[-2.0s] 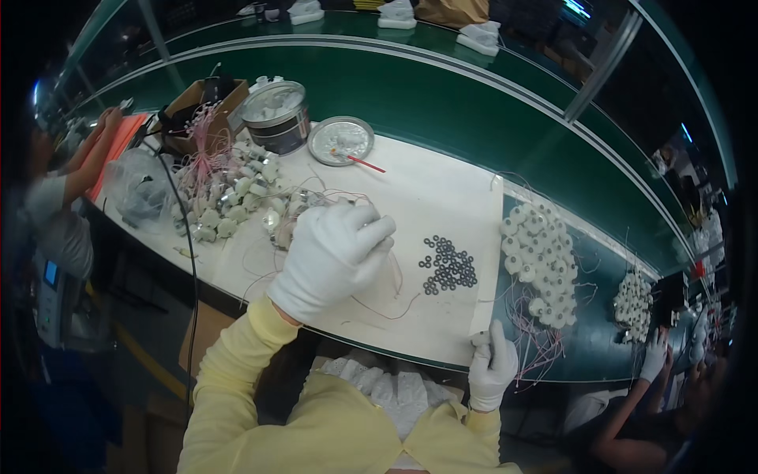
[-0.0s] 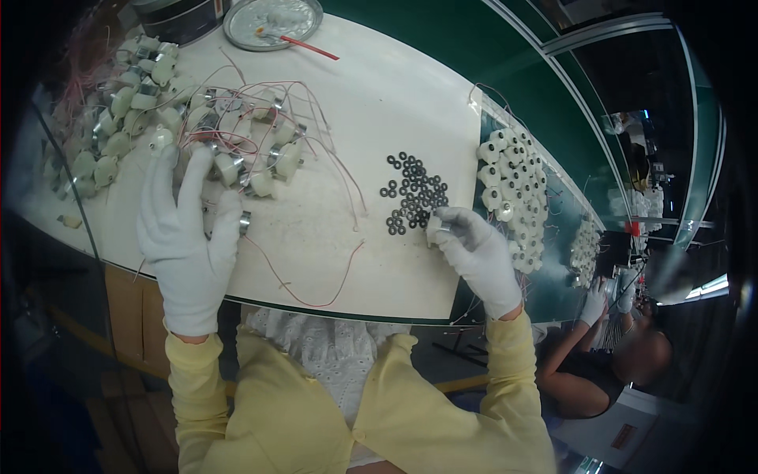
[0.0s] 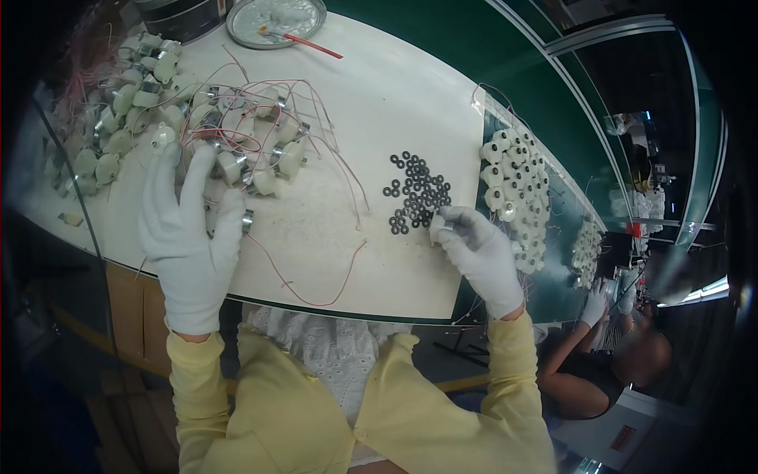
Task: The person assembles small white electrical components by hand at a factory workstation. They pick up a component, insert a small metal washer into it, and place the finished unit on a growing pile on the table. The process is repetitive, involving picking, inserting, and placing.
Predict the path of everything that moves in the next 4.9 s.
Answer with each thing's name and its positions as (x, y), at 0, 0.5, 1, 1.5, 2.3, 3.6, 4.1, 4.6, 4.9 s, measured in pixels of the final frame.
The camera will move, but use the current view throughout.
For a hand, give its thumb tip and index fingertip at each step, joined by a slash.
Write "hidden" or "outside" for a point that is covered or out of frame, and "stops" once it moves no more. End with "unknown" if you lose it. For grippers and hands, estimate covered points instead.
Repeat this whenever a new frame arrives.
small white motor with pink wires: (439, 228) (439, 230) (438, 266) (433, 268) (459, 273) (509, 232) stops
small white motor with pink wires: (289, 158) (289, 158) (289, 158) (289, 158) (289, 158) (289, 158) (289, 158) (292, 164) (340, 162)
left hand: (228, 195)/(207, 146) (231, 196)/(209, 151) (223, 196)/(208, 151) (226, 195)/(209, 150) (220, 193)/(207, 149) (204, 194)/(192, 148) (243, 197)/(219, 146) (232, 199)/(187, 149) (215, 195)/(167, 152)
right hand: (442, 233)/(439, 214) (435, 224)/(445, 222) (428, 263)/(445, 259) (431, 270)/(446, 255) (468, 276)/(483, 255) (502, 234)/(519, 233) (305, 218)/(310, 181) (289, 184)/(284, 150) (311, 181)/(321, 106)

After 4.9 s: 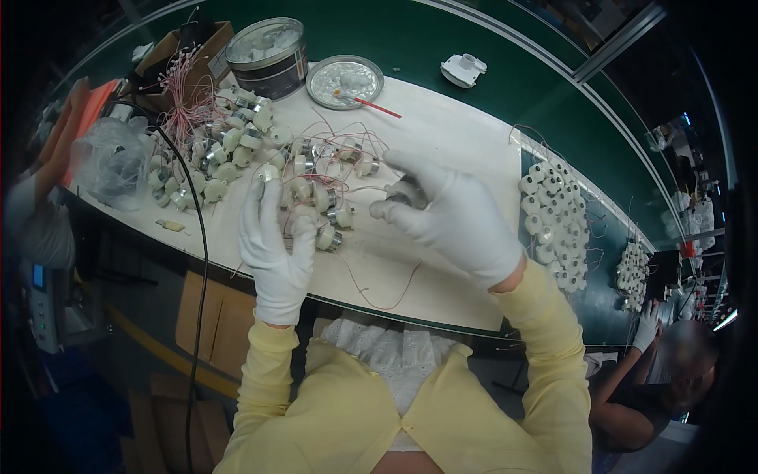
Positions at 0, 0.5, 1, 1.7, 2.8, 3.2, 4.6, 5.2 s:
small white motor with pink wires: (405, 194) (544, 218) (499, 320) (494, 287) (496, 275) (496, 271) (495, 271) (514, 278)
left hand: (309, 219)/(273, 182) (304, 162)/(289, 118) (336, 138)/(327, 123) (337, 158)/(326, 130) (338, 91)/(313, 87) (363, 129)/(328, 128) (76, 222)/(94, 167) (328, 292)/(332, 263)
right hand: (385, 208)/(390, 156) (568, 166)/(501, 154) (489, 302)/(465, 279) (477, 290)/(493, 271) (488, 270)/(489, 267) (488, 271)/(488, 268) (487, 274)/(490, 267) (518, 279)/(516, 261)

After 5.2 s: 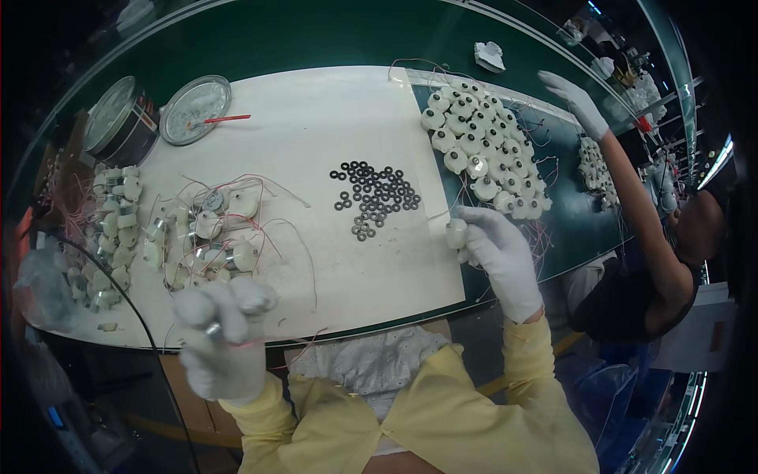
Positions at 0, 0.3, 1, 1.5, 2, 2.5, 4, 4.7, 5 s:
small white motor with pink wires: (457, 233) (449, 222) (429, 208) (425, 210) (433, 206) (505, 272) (446, 197) (456, 192) (452, 195)
small white motor with pink wires: (221, 326) (263, 316) (297, 322) (295, 321) (288, 312) (274, 315) (275, 319) stops
left hand: (209, 359)/(203, 324) (288, 304)/(276, 291) (311, 318)/(307, 304) (309, 322)/(306, 305) (302, 310)/(300, 298) (294, 313)/(286, 300) (292, 317)/(291, 302) (293, 315)/(284, 303) (296, 320)/(295, 303)
right hand: (463, 232)/(454, 211) (457, 223)/(449, 197) (436, 211)/(427, 193) (442, 220)/(439, 216) (438, 209)/(437, 193) (536, 261)/(483, 252) (440, 194)/(458, 198) (467, 170)/(471, 155) (449, 215)/(458, 201)

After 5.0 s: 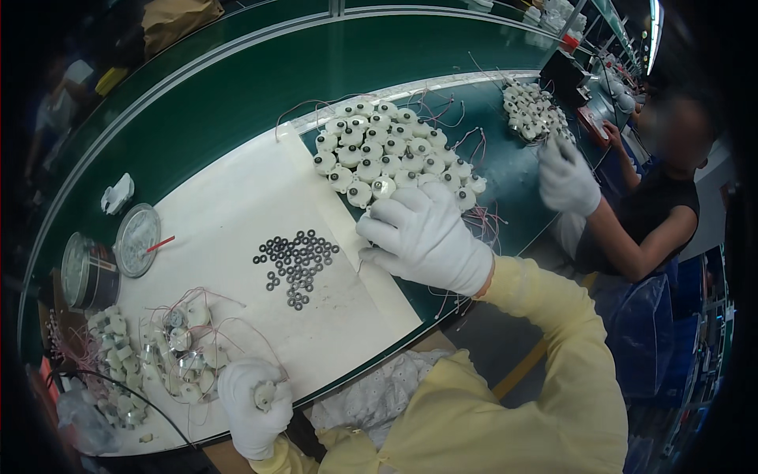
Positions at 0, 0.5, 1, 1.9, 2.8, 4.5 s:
small white motor with pink wires: (265, 395) (259, 413) (334, 401) (416, 337) hidden hidden
left hand: (282, 389)/(271, 378) (281, 401)/(235, 370) (346, 411)/(280, 340) (210, 355)/(170, 336) (226, 369)/(209, 341) (242, 358)/(214, 338)
right hand: (376, 247)/(375, 232) (380, 304)/(374, 276) (340, 414)/(328, 382) (409, 356)/(391, 307) (488, 215)/(508, 193) (667, 303)/(655, 279)

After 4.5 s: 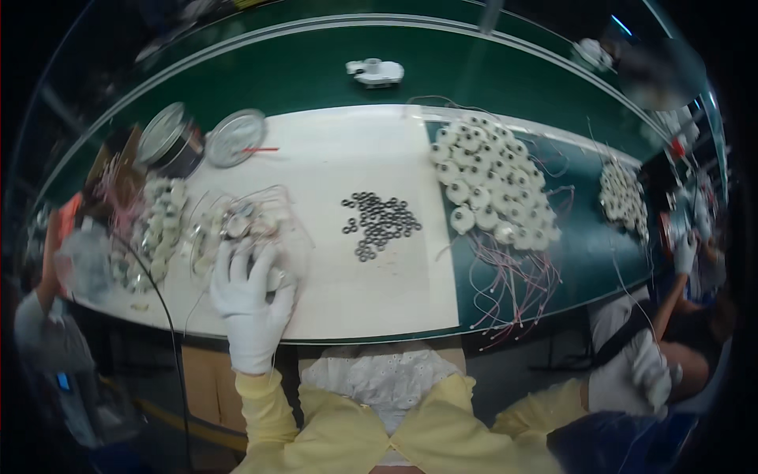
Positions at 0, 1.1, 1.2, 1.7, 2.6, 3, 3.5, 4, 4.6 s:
small white motor with pink wires: hidden (413, 262) (412, 261) (389, 257) (410, 282) (435, 280) (467, 261) (472, 236) (471, 236)
small white motor with pink wires: hidden hidden hidden hidden (265, 255) (265, 255) (265, 255) (265, 255) (244, 297)
left hand: (283, 281)/(269, 251) (280, 282)/(272, 262) (280, 282)/(271, 263) (278, 284)/(273, 266) (271, 282)/(269, 265) (267, 282)/(265, 267) (268, 282)/(264, 264) (269, 281)/(255, 260) (253, 284)/(244, 274)
right hand: (656, 415)/(658, 386) (420, 243)/(409, 240) (418, 244)/(408, 240) (393, 261)/(386, 245) (408, 281)/(415, 270) (448, 277)/(460, 261) (455, 269)/(470, 245) (462, 259)/(471, 243) (410, 351)/(417, 321)

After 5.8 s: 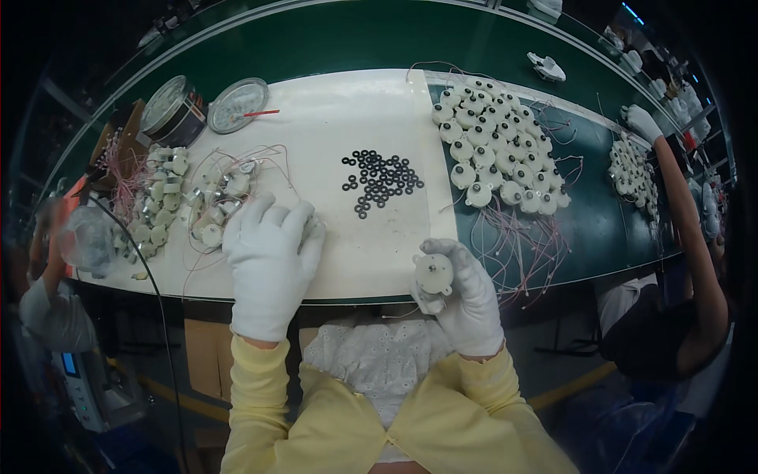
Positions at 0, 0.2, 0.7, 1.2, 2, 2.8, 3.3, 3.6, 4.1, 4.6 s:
small white motor with pink wires: (434, 274) (411, 260) (407, 207) (398, 197) (392, 194) (394, 233) (533, 274) (498, 231) (475, 213) (475, 218)
small white motor with pink wires: (310, 225) (313, 239) (316, 241) (315, 243) (313, 242) (308, 246) (297, 243) (293, 241) (290, 244) (301, 245)
left hand: (309, 225)/(300, 209) (317, 241)/(307, 221) (322, 246)/(308, 222) (324, 246)/(308, 223) (318, 246)/(307, 222) (309, 248)/(303, 223) (297, 242)/(290, 222) (293, 241)/(284, 223) (288, 240)/(280, 221) (314, 239)/(294, 223)
right hand: (462, 251)/(418, 244) (423, 249)/(407, 231) (408, 202)/(404, 188) (396, 203)/(396, 189) (399, 198)/(394, 190) (387, 242)/(407, 232) (566, 233)/(497, 253) (511, 199)/(499, 215) (486, 193)/(493, 188) (493, 192)/(499, 189)

